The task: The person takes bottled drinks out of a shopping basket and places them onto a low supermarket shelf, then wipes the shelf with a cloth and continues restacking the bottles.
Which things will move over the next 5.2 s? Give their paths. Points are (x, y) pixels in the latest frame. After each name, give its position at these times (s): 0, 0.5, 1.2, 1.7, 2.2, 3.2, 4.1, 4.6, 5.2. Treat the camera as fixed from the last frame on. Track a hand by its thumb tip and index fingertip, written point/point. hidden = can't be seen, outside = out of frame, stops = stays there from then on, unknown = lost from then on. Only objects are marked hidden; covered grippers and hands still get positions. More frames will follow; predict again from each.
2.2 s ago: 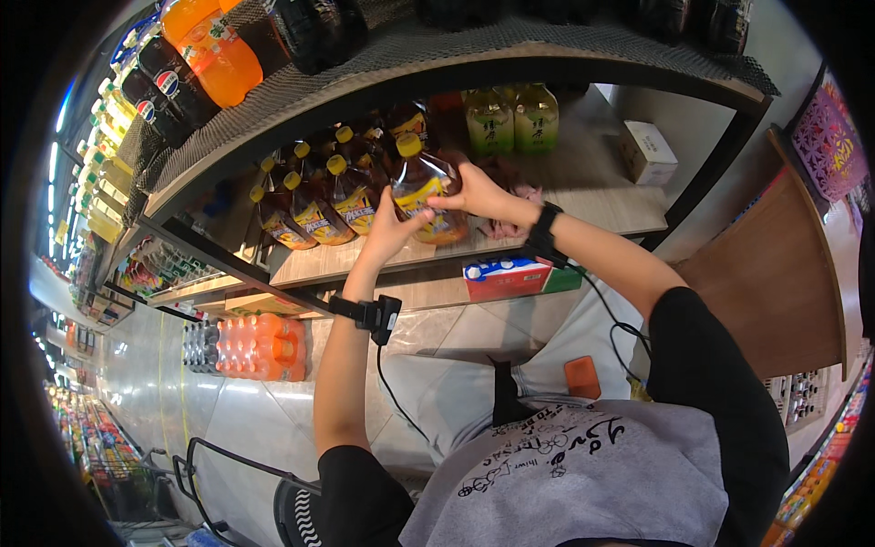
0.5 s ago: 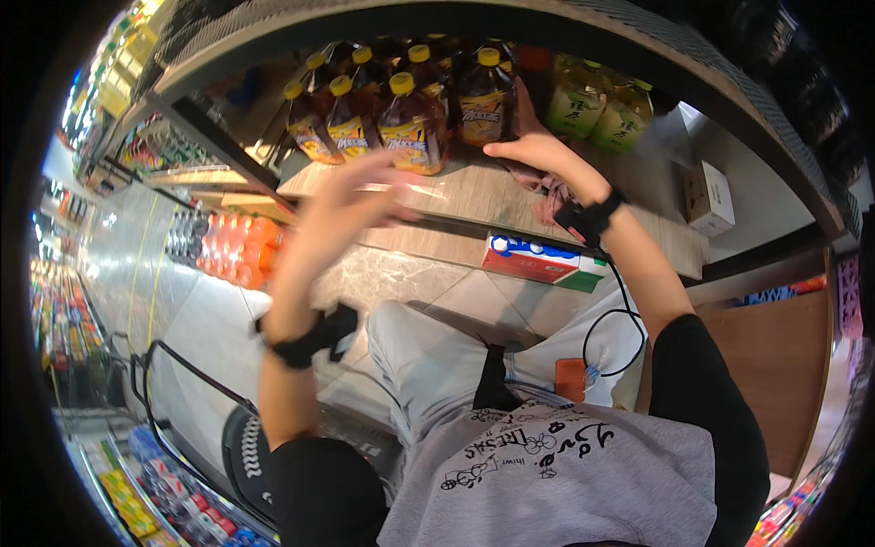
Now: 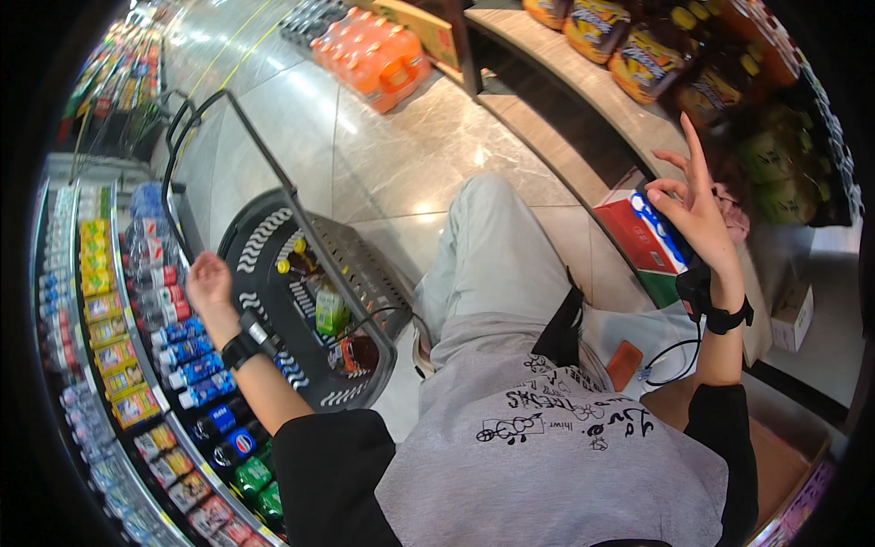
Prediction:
yellow-capped iced tea bottle: (295, 271) (285, 281) (257, 302) (516, 313) (663, 281) (698, 222) (724, 106) (716, 92) (723, 79)
left hand: (196, 262)/(197, 258) (286, 264)/(278, 268) (234, 292)/(224, 298) (466, 307)/(438, 265) (740, 282)/(735, 231) (702, 294)/(679, 208) (718, 131)/(726, 83) (705, 108)/(709, 67) (713, 86)/(704, 56)
right hand: (655, 193)/(685, 122) (577, 218)/(601, 149) (619, 225)/(657, 138) (554, 373)/(556, 208) (644, 356)/(690, 230) (721, 293)/(748, 204) (725, 136)/(765, 100) (712, 119)/(758, 88) (714, 98)/(762, 84)

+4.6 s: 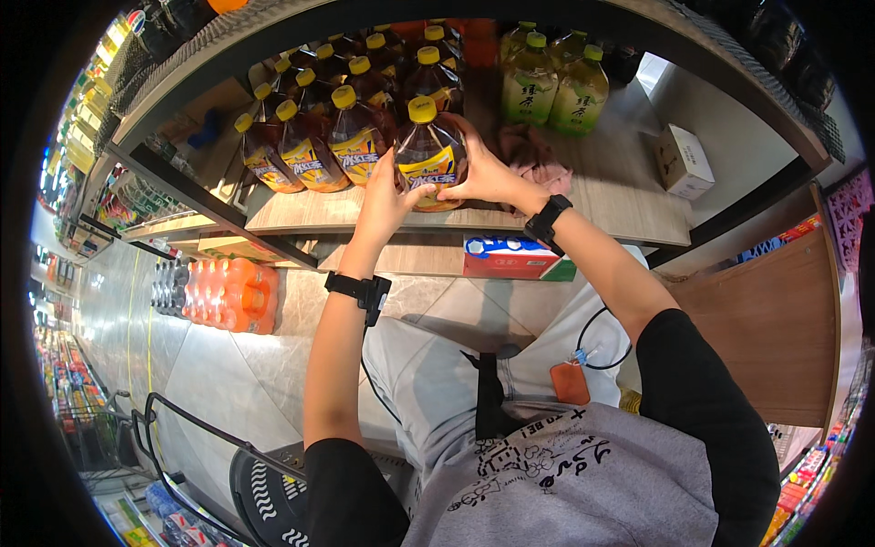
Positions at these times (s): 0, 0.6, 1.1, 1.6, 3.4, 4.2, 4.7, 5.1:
yellow-capped iced tea bottle: (431, 156) (430, 133) (433, 133) (431, 142) stops
yellow-capped iced tea bottle: (304, 508) (304, 508) (304, 508) (304, 508) (243, 533) (474, 388) (484, 397) (508, 426)
left hand: (430, 187)/(404, 147) (423, 158)/(391, 146) (414, 171)/(387, 180) (144, 527)/(134, 503) outside/(187, 534) (495, 409)/(483, 365) (469, 473)/(502, 367) (496, 472)/(495, 434)
right hand: (438, 194)/(447, 115) (434, 163)/(456, 95) (440, 160)/(468, 94) (422, 255)/(473, 170) (429, 423)/(363, 359) (522, 433)/(500, 328) (559, 405)/(485, 366) (555, 392)/(500, 368)

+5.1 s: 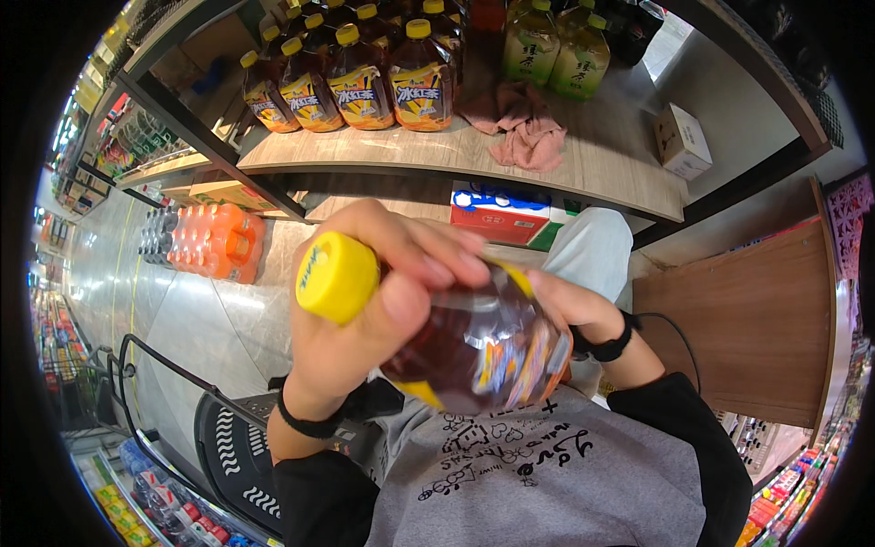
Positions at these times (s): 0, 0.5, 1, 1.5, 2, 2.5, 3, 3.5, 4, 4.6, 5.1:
yellow-capped iced tea bottle: (458, 328) (474, 280) (478, 266) (480, 263) (457, 260) (462, 196) (373, 165) (398, 105) (391, 102) (398, 94) (406, 90)
pink cloth: (521, 131) (521, 131) (521, 131) (521, 131) (521, 131) (521, 131) (520, 109) (538, 109) stops
left hand: (399, 297)/(417, 268) (464, 193)/(462, 176) (489, 310)/(435, 209) (489, 312)/(429, 207) (463, 312)/(416, 211) (512, 222)/(452, 142) (387, 169)/(330, 132) (405, 109)/(375, 55) (397, 129)/(378, 101) (397, 117)/(386, 92) (390, 122)/(370, 100)
right hand: (517, 286)/(456, 267) (483, 330)/(489, 206) (521, 305)/(513, 178) (513, 304)/(503, 180) (476, 306)/(474, 200) (538, 214)/(523, 131) (531, 141)/(529, 101) (458, 153)/(472, 74) (394, 135)/(455, 65) (394, 124)/(457, 58) (396, 126)/(455, 63)

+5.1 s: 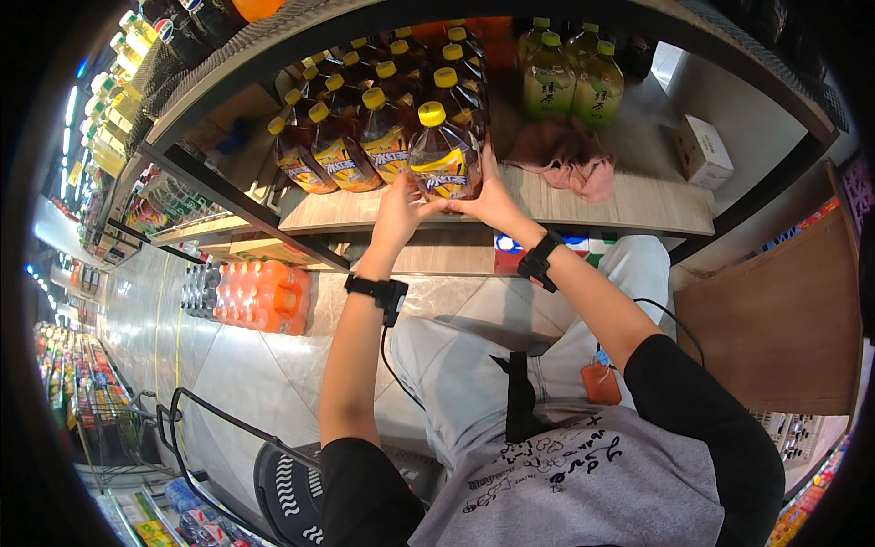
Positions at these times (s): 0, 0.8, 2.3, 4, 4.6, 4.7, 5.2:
yellow-capped iced tea bottle: (387, 138) (387, 138) (390, 171) (381, 169) stops
yellow-capped iced tea bottle: (342, 152) (342, 152) (342, 152) (328, 183) (331, 176) stops
yellow-capped iced tea bottle: (299, 160) (299, 160) (299, 160) (299, 160) (299, 160) (299, 160) (280, 148)
left hand: (438, 198)/(414, 176) (411, 169)/(392, 177) (380, 125)/(357, 133) (314, 143)/(303, 144) (298, 138)/(300, 141) (285, 127)/(275, 122) (292, 133)/(283, 129)
right hand: (445, 203)/(490, 133) (442, 181)/(489, 118) (452, 184)/(485, 137) (421, 177)/(449, 119) (426, 169)/(456, 115) (429, 166)/(459, 112) (423, 167)/(451, 110)

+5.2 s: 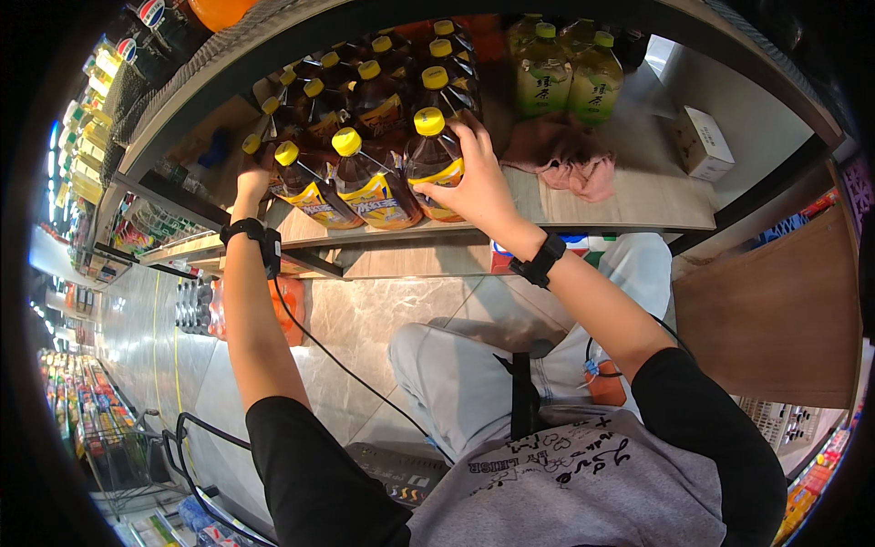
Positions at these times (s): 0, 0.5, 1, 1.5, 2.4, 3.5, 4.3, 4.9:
yellow-capped iced tea bottle: (437, 168) (438, 171) (445, 170) (431, 162) (436, 165) (474, 176) (504, 99) (513, 94)
yellow-capped iced tea bottle: (372, 183) (372, 183) (372, 183) (372, 183) (372, 183) (376, 153) stops
yellow-capped iced tea bottle: (314, 190) (314, 190) (314, 190) (314, 190) (312, 165) (322, 166) stops
yellow-capped iced tea bottle: (262, 164) (276, 201) (283, 196) (264, 159) (279, 171) stops
left hand: (274, 148)/(265, 143) (257, 168)/(251, 171) (285, 172)/(266, 171) (284, 163)/(264, 151) (334, 184)/(289, 166) (413, 180)/(336, 168) (532, 173)/(493, 139) (520, 167)/(501, 162)
right hand: (421, 186)/(450, 121) (424, 188)/(452, 124) (434, 185)/(464, 124) (418, 181)/(446, 118) (423, 182)/(453, 119) (473, 196)/(501, 127) (503, 115)/(538, 77) (512, 135)/(510, 139)

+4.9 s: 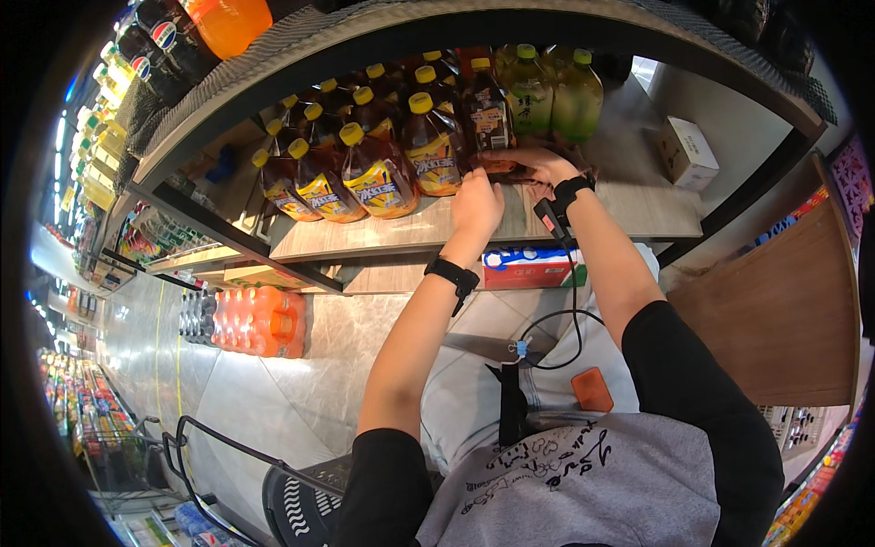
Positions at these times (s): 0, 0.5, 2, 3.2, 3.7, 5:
yellow-capped iced tea bottle: (433, 148) (433, 148) (440, 154) (439, 170) stops
yellow-capped iced tea bottle: (489, 118) (510, 142) (497, 138) (492, 144) (489, 156) (499, 144)
left hand: (497, 185)/(480, 181) (531, 165)/(488, 122) (464, 121)/(417, 105) (441, 132)/(411, 132) (450, 165)/(412, 153) (469, 156)/(430, 132)
right hand: (490, 156)/(489, 159) (507, 196)/(515, 144) (483, 159)/(515, 103) (478, 172)/(497, 124) (481, 178)/(535, 110) (489, 133)/(475, 103)

